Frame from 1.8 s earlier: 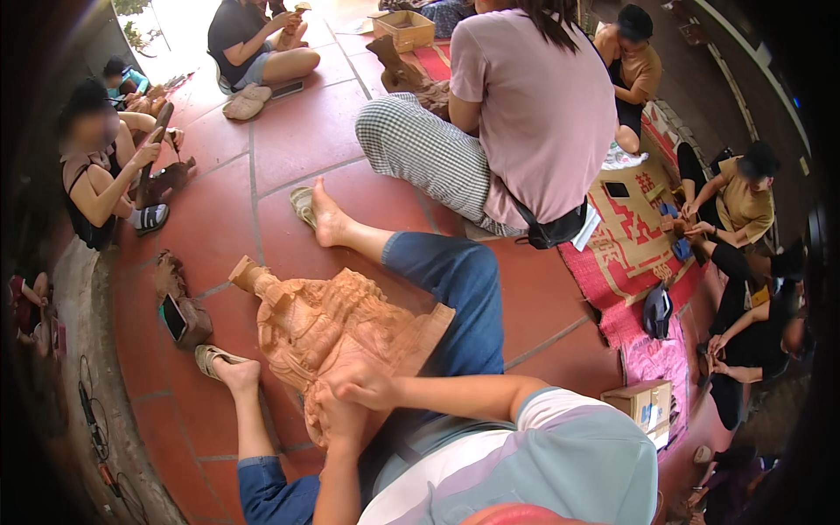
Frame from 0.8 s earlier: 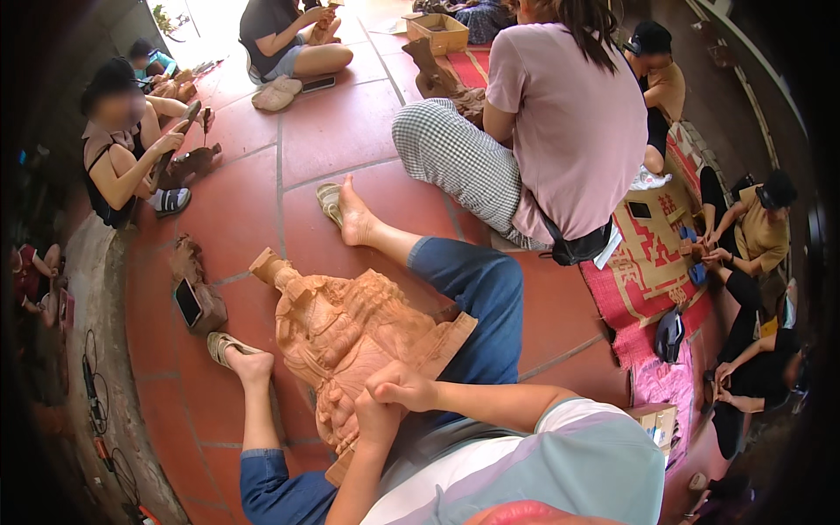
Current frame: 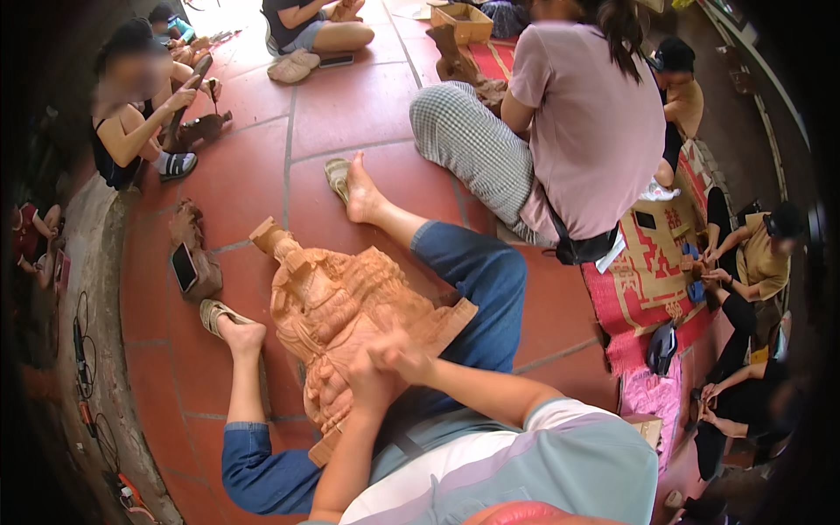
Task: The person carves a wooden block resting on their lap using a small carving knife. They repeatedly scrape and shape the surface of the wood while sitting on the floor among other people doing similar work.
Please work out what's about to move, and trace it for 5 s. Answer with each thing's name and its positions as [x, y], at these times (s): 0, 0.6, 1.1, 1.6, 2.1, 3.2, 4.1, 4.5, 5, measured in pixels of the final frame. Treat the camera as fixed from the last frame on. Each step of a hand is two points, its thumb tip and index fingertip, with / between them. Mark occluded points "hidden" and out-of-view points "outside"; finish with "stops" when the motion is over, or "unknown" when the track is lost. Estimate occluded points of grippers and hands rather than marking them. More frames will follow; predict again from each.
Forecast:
small flat metal carving knife: [373, 356] [375, 362] [361, 352] [357, 310] [375, 355] [340, 344] [353, 371] [336, 363] [351, 367]
left hand: [393, 353]/[388, 352] [396, 358]/[390, 359] [387, 351]/[382, 348] [371, 326]/[369, 328] [384, 355]/[384, 354] [357, 342]/[355, 338] [368, 369]/[366, 369] [359, 362]/[356, 361] [369, 371]/[361, 369]
right hand: [388, 357]/[394, 366] [384, 363]/[390, 371] [371, 359]/[380, 360] [348, 297]/[361, 331] [365, 335]/[380, 360] [348, 310]/[359, 341] [345, 365]/[360, 379] [336, 367]/[351, 377] [339, 354]/[357, 375]

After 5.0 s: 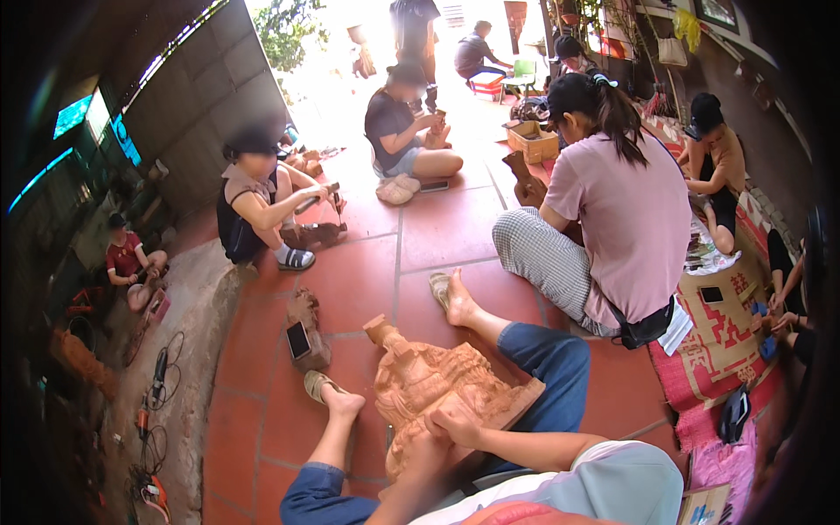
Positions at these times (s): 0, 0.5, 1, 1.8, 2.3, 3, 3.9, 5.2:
small flat metal carving knife: [434, 424] [427, 409] [435, 427] [436, 412] hidden hidden hidden [395, 408]
left hand: [449, 433]/[443, 432] [445, 417]/[439, 418] [451, 433]/[447, 432] [446, 418]/[443, 416] [439, 418]/[435, 414] [356, 386]/[351, 385] [354, 386]/[348, 384] [390, 419]/[404, 415]
right hand: [428, 405]/[439, 427] [427, 393]/[436, 417] [432, 408]/[442, 429] [440, 403]/[449, 424] [442, 413]/[452, 433] [448, 410]/[453, 428] [458, 406]/[462, 429] unknown

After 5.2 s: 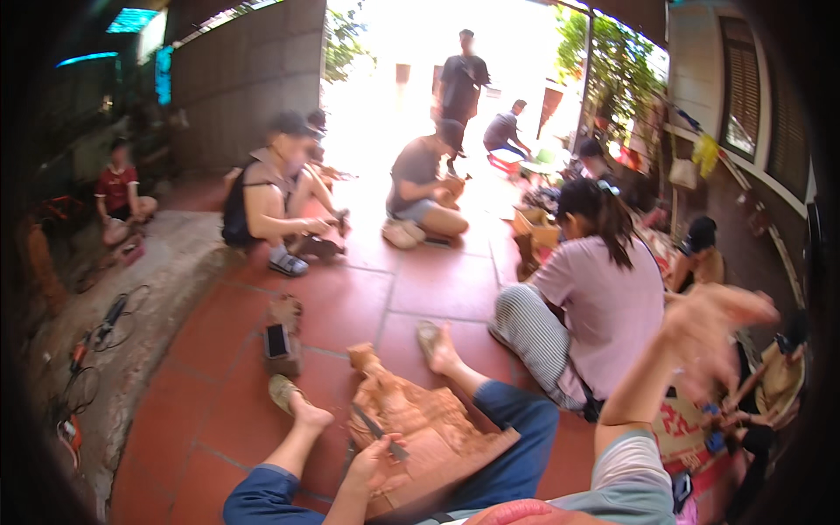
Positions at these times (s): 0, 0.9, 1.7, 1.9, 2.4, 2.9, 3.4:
small flat metal carving knife: [378, 432] [440, 426] [437, 450] [441, 444] [439, 455] [440, 452] [440, 440]
left hand: [372, 441]/[385, 441] [434, 449]/[435, 448] [441, 457]/[436, 458] [441, 450]/[435, 451] [438, 459]/[435, 458] [441, 453]/[439, 450] [443, 456]/[439, 451]
right hand: [743, 298]/[749, 343] [454, 408]/[432, 435] [454, 434]/[444, 458] [453, 433]/[442, 457] [449, 435]/[442, 458] [457, 438]/[448, 458] [447, 419]/[444, 443]

